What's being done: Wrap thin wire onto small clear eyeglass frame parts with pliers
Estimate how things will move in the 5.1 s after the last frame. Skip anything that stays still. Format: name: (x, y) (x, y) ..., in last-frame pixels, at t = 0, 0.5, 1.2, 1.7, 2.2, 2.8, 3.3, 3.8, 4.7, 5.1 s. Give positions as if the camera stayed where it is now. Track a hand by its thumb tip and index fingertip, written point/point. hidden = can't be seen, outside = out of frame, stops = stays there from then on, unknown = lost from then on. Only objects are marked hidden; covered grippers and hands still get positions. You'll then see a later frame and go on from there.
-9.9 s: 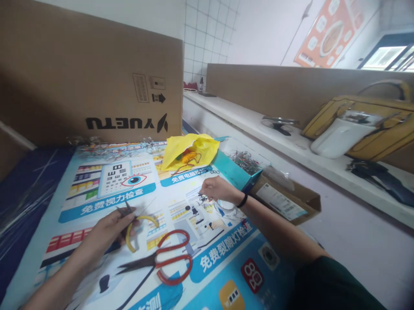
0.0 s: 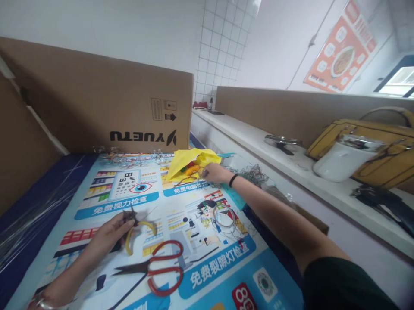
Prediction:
yellow-handled pliers: (136, 224) (134, 227) (130, 227) (126, 219) (209, 181) (218, 180) (220, 178) (216, 186) stops
thin silver wire strand: (146, 215) hidden hidden hidden (135, 222) (138, 219) stops
small clear eyeglass frame part: (202, 176) (198, 194) hidden hidden hidden hidden hidden hidden hidden hidden
left hand: (137, 222)/(137, 220) (134, 221)/(135, 221) (129, 222)/(130, 224) (123, 217)/(123, 220) (126, 218)/(128, 217) (127, 218)/(128, 218) stops
right hand: (208, 180)/(203, 180) (205, 198)/(204, 197) (167, 206)/(172, 201) (128, 240)/(131, 214) (210, 187)/(207, 186) (217, 189)/(215, 186) (219, 186)/(217, 184) (215, 192)/(214, 190) (218, 189)/(214, 187) (216, 189)/(212, 186)

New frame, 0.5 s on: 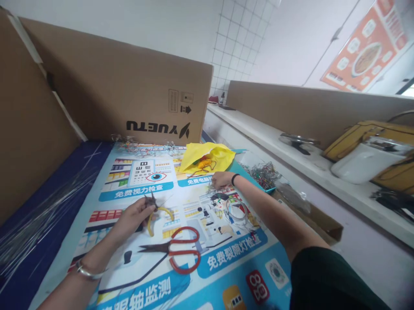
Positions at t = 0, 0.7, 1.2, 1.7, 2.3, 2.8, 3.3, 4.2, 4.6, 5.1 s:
yellow-handled pliers: (156, 211) (153, 210) (150, 203) (225, 174) (232, 174) (237, 172) (231, 180) (229, 179) (229, 178) (224, 182)
left hand: (157, 206)/(156, 206) (153, 206)/(152, 208) (149, 201)/(148, 204) (151, 202)/(150, 202) (150, 203)/(150, 203) stops
right hand: (219, 191)/(218, 190) (187, 195)/(190, 190) (152, 222)/(153, 199) (225, 180)/(222, 179) (232, 182)/(229, 180) (236, 179)/(233, 178) (230, 185)/(229, 184) (232, 183)/(228, 180) (232, 183)/(227, 180) (227, 187)/(223, 184)

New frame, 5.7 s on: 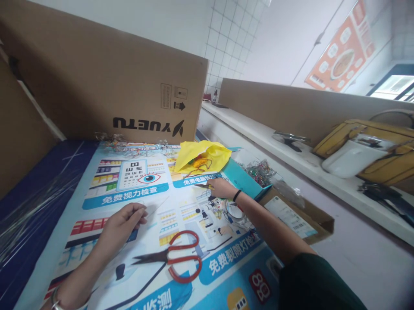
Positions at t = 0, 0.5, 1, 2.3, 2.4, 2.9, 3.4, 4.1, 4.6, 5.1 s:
yellow-handled pliers: (208, 186) (215, 179) (145, 186) (147, 186) (148, 186) (147, 184) (146, 187) (141, 189) (148, 185) (146, 183)
thin silver wire strand: (155, 208) (157, 208) hidden (134, 205) (135, 205) (132, 199) (136, 199) (131, 202) (137, 200) (133, 196)
small clear eyeglass frame part: hidden hidden (140, 194) (138, 200) (139, 200) (137, 197) (138, 195) (132, 201) (139, 195) (135, 193)
left hand: (146, 209)/(146, 210) (147, 210)/(148, 210) (132, 206)/(143, 198) (137, 200)/(132, 203) (137, 200)/(133, 203) (131, 196)/(132, 194) (135, 198)/(137, 196) (132, 200)/(136, 193) (136, 198)/(140, 200) (133, 192)/(136, 194)
right hand: (215, 190)/(209, 187) (216, 185)/(211, 183) (148, 202)/(144, 196) (139, 198)/(142, 192) (139, 198)/(142, 192) (140, 196)/(142, 190) (140, 195)/(140, 189) (133, 203)/(133, 196) (145, 191)/(141, 187) (141, 189)/(140, 185)

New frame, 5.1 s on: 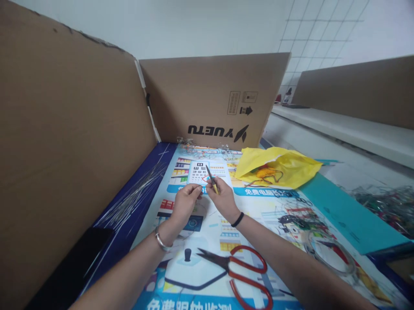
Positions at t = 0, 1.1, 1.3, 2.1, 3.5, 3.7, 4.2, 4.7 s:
yellow-handled pliers: (213, 182) (211, 174) (213, 174) (218, 172) (212, 176) (211, 178) (214, 191) (215, 192)
small clear eyeglass frame part: (204, 188) (205, 178) (206, 178) (202, 179) (201, 179) stops
left hand: (202, 186)/(204, 189) (203, 177)/(203, 179) (204, 177)/(204, 180) (201, 177)/(201, 181) (199, 176)/(199, 179) (197, 174)/(196, 176) stops
right hand: (208, 186)/(207, 182) (206, 180)/(207, 178) (207, 180)/(208, 177) (212, 177)/(213, 174) (208, 180)/(207, 181) (210, 183)/(212, 187) (211, 195)/(214, 197) (211, 196)/(215, 197)

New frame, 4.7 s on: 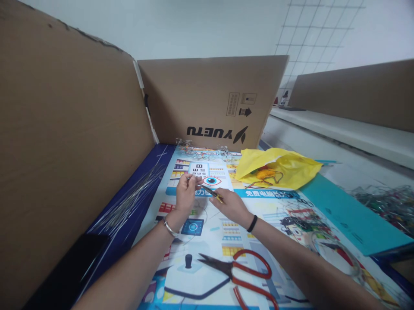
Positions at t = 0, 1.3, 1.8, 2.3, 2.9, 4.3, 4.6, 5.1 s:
right hand: (212, 199)/(215, 200) (211, 196)/(210, 203) (212, 195)/(209, 203) (212, 196)/(208, 205) (212, 194)/(209, 202) (213, 194)/(209, 202) (213, 194)/(209, 203) (212, 197)/(214, 204)

